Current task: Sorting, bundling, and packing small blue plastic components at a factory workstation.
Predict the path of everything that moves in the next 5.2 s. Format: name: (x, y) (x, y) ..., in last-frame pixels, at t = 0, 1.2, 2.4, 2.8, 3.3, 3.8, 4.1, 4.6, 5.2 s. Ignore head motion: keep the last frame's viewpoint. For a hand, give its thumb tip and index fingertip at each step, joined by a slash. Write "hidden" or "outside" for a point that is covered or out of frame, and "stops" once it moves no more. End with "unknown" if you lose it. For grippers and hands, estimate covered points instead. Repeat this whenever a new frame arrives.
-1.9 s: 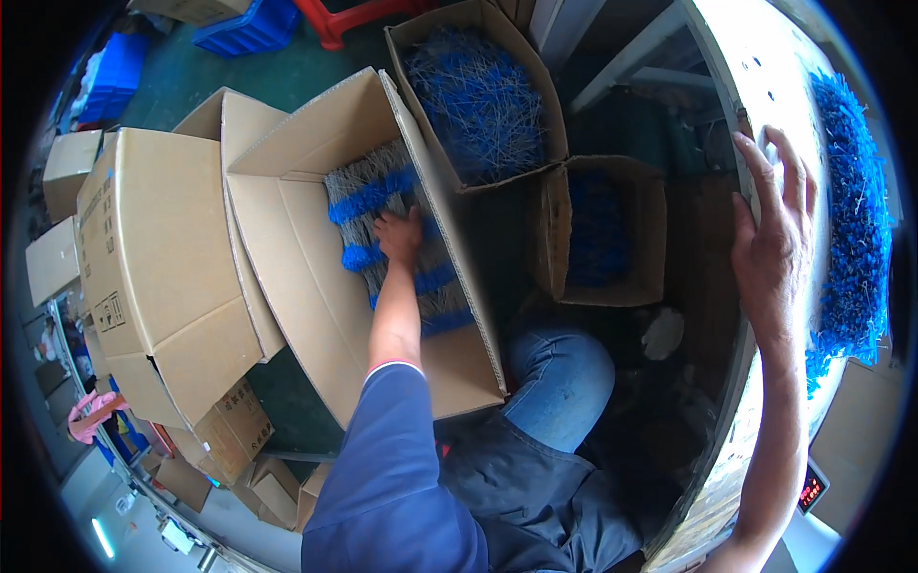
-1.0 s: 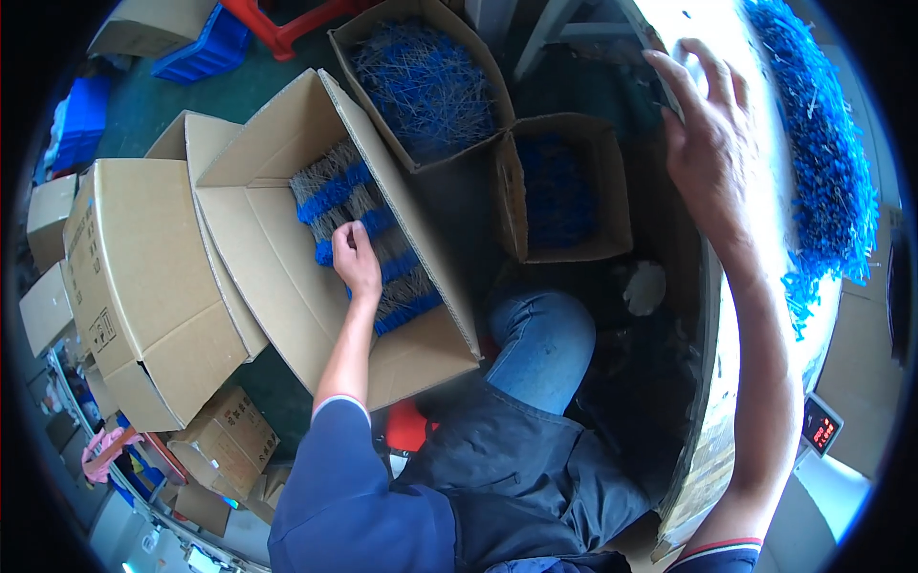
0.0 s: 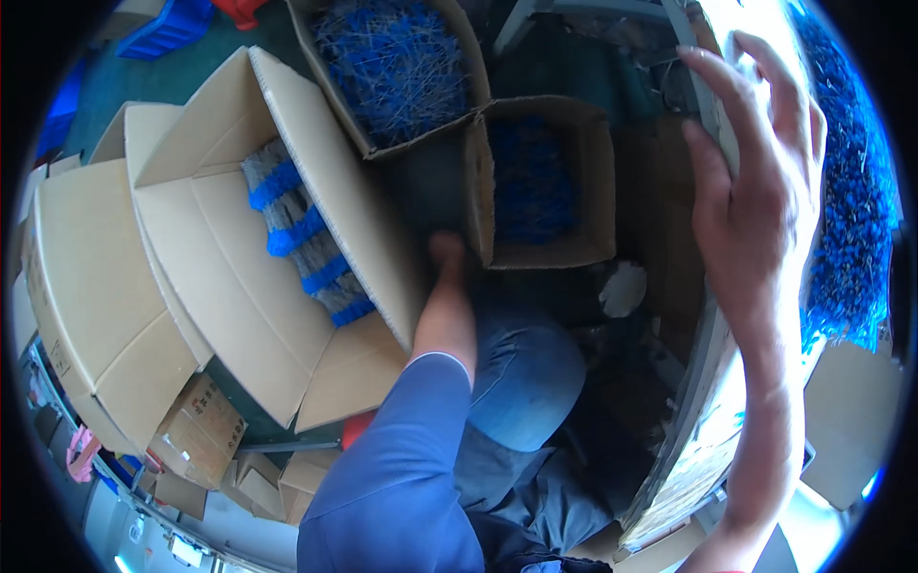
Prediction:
blue plastic component with wire loop: hidden hidden (640, 516) hidden hidden hidden hidden hidden (726, 472)
left hand: (454, 233)/(452, 238) (436, 203)/(429, 202) (579, 462)/(586, 448) (524, 457)/(534, 446) (526, 427)/(530, 413) (523, 427)/(527, 411) unknown
right hand: (719, 123)/(688, 58) (718, 121)/(694, 64) (627, 512)/(633, 518) (748, 460)/(751, 443) (734, 445)/(732, 441) (731, 457)/(731, 448) (726, 451)/(733, 444) (725, 464)/(731, 453) (721, 472)/(728, 460)

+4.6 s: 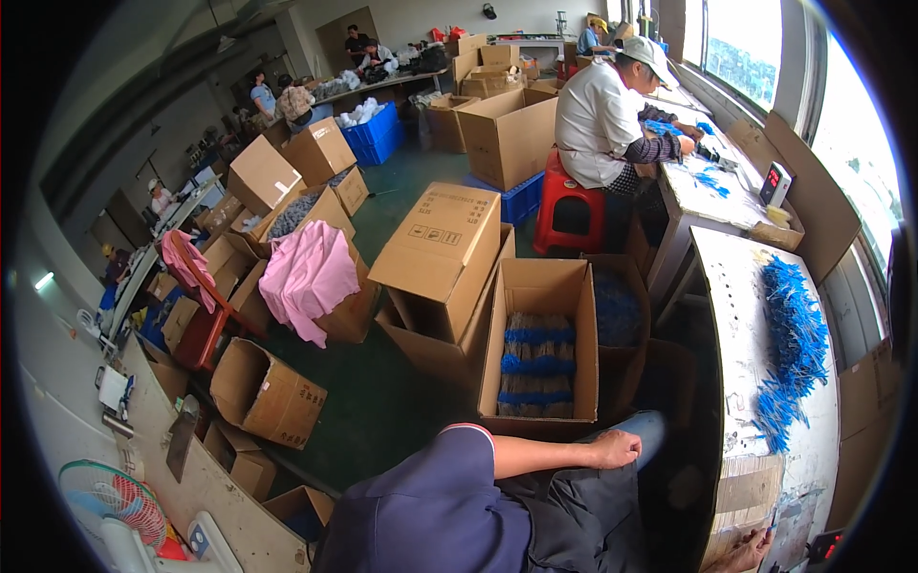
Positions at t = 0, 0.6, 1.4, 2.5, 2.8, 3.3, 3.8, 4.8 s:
left hand: (633, 454)/(634, 453) (633, 453)/(634, 451) (635, 452)/(636, 450) (635, 454)/(636, 452) (633, 453)/(634, 453) (634, 451)/(635, 450) (635, 453)/(637, 451) (667, 434)/(677, 427)

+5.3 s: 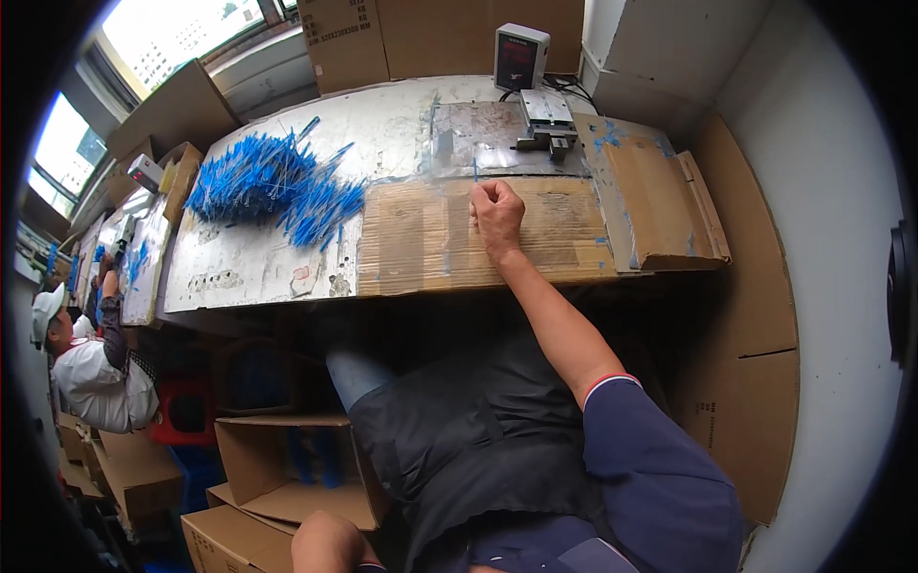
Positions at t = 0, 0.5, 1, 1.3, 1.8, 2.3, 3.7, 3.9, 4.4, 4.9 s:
blue plastic component with wire loop: (475, 172) (473, 170) (487, 172) (473, 174) (449, 178) (461, 213) hidden hidden hidden hidden
right hand: (475, 185)/(476, 192) (473, 188)/(471, 194) (478, 186)/(477, 195) (470, 179)/(469, 185) (457, 191)/(460, 197) (468, 223)/(469, 228) (434, 200)/(439, 204) (437, 196)/(443, 201) (460, 192)/(463, 197) (481, 184)/(480, 184)

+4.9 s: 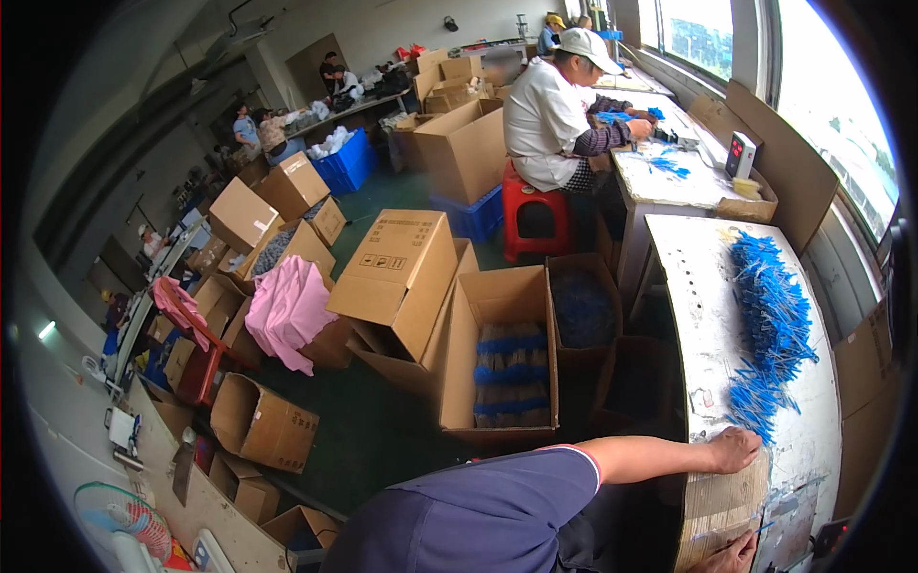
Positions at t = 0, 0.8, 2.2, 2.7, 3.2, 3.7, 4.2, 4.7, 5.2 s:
blue plastic component with wire loop: hidden (762, 572) outside (767, 572) (777, 550) (766, 548) (761, 562) (761, 554) (758, 563)
left hand: (752, 448)/(748, 443) (746, 430)/(737, 430) (755, 459)/(752, 455) (771, 534)/(774, 529) (766, 525)/(767, 526) (751, 529)/(756, 528) (720, 508)/(726, 506) (723, 475)/(726, 475) (722, 474)/(724, 473)
right hand: (754, 525)/(754, 522) outside outside outside outside/(767, 572) (771, 553)/(771, 551) (771, 563)/(769, 561) (771, 555)/(768, 555) (767, 562)/(763, 563)

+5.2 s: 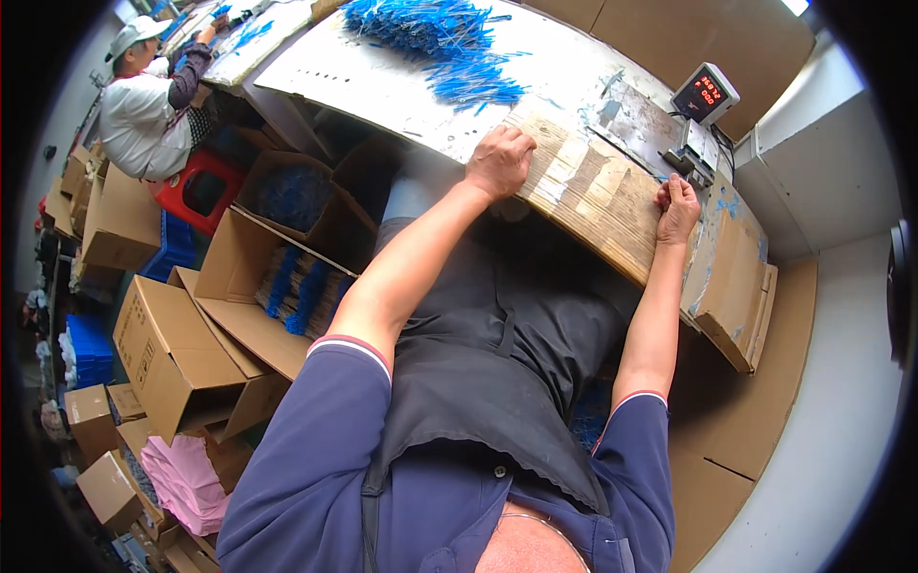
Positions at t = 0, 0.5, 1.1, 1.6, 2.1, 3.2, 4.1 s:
blue plastic component with wire loop: (664, 180) (661, 175) (659, 183) (585, 152) (557, 149) (396, 156) (370, 242)
left hand: (529, 152)/(531, 149) (528, 147)/(530, 144) (529, 152)/(532, 150) (530, 140)/(531, 134) (544, 155)/(540, 154) (396, 168)/(390, 160) (345, 233)/(351, 234)
right hand: (673, 173)/(670, 177) (668, 170)/(665, 174) (666, 176)/(663, 181) (597, 142)/(592, 150) (571, 138)/(568, 146) (445, 125)/(449, 130) (449, 120)/(452, 123)

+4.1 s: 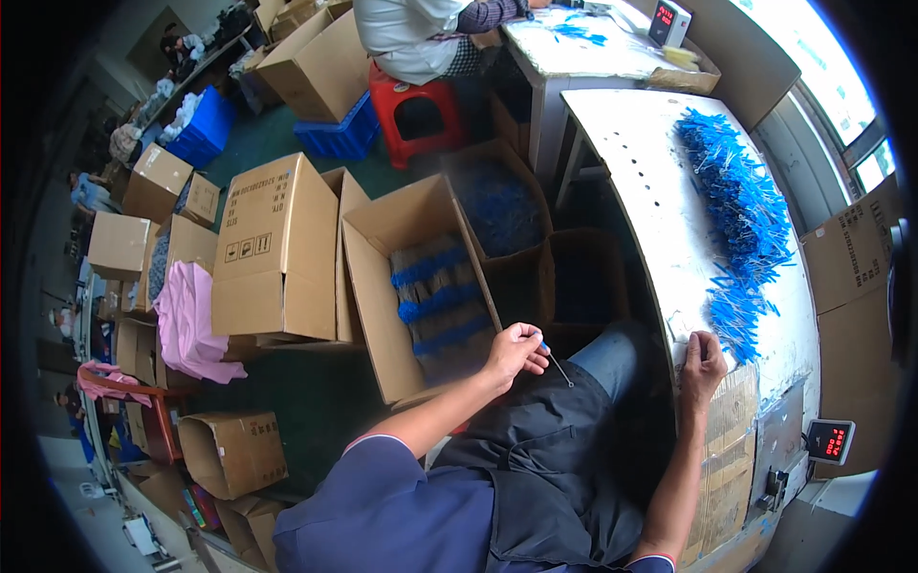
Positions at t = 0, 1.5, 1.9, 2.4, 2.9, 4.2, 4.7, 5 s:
bundle of blue-tipped wire components: (409, 307) (409, 307) (409, 307) (399, 288) (398, 276) hidden hidden hidden
blue plastic component with wire loop: (552, 360) (426, 310) hidden hidden hidden hidden hidden hidden
left hand: (540, 333)/(542, 335) (429, 313)/(432, 321) (428, 307)/(424, 316) (406, 286)/(399, 284) (418, 273)/(418, 261) (441, 300)/(434, 290) (583, 324)/(588, 318) (711, 366)/(724, 360)
right hand: (696, 336)/(694, 338) (626, 208)/(615, 170) (635, 202)/(615, 170) (640, 203)/(616, 169) (636, 202)/(612, 169) (594, 202)/(596, 177) (739, 372)/(741, 365) (768, 387)/(770, 380)

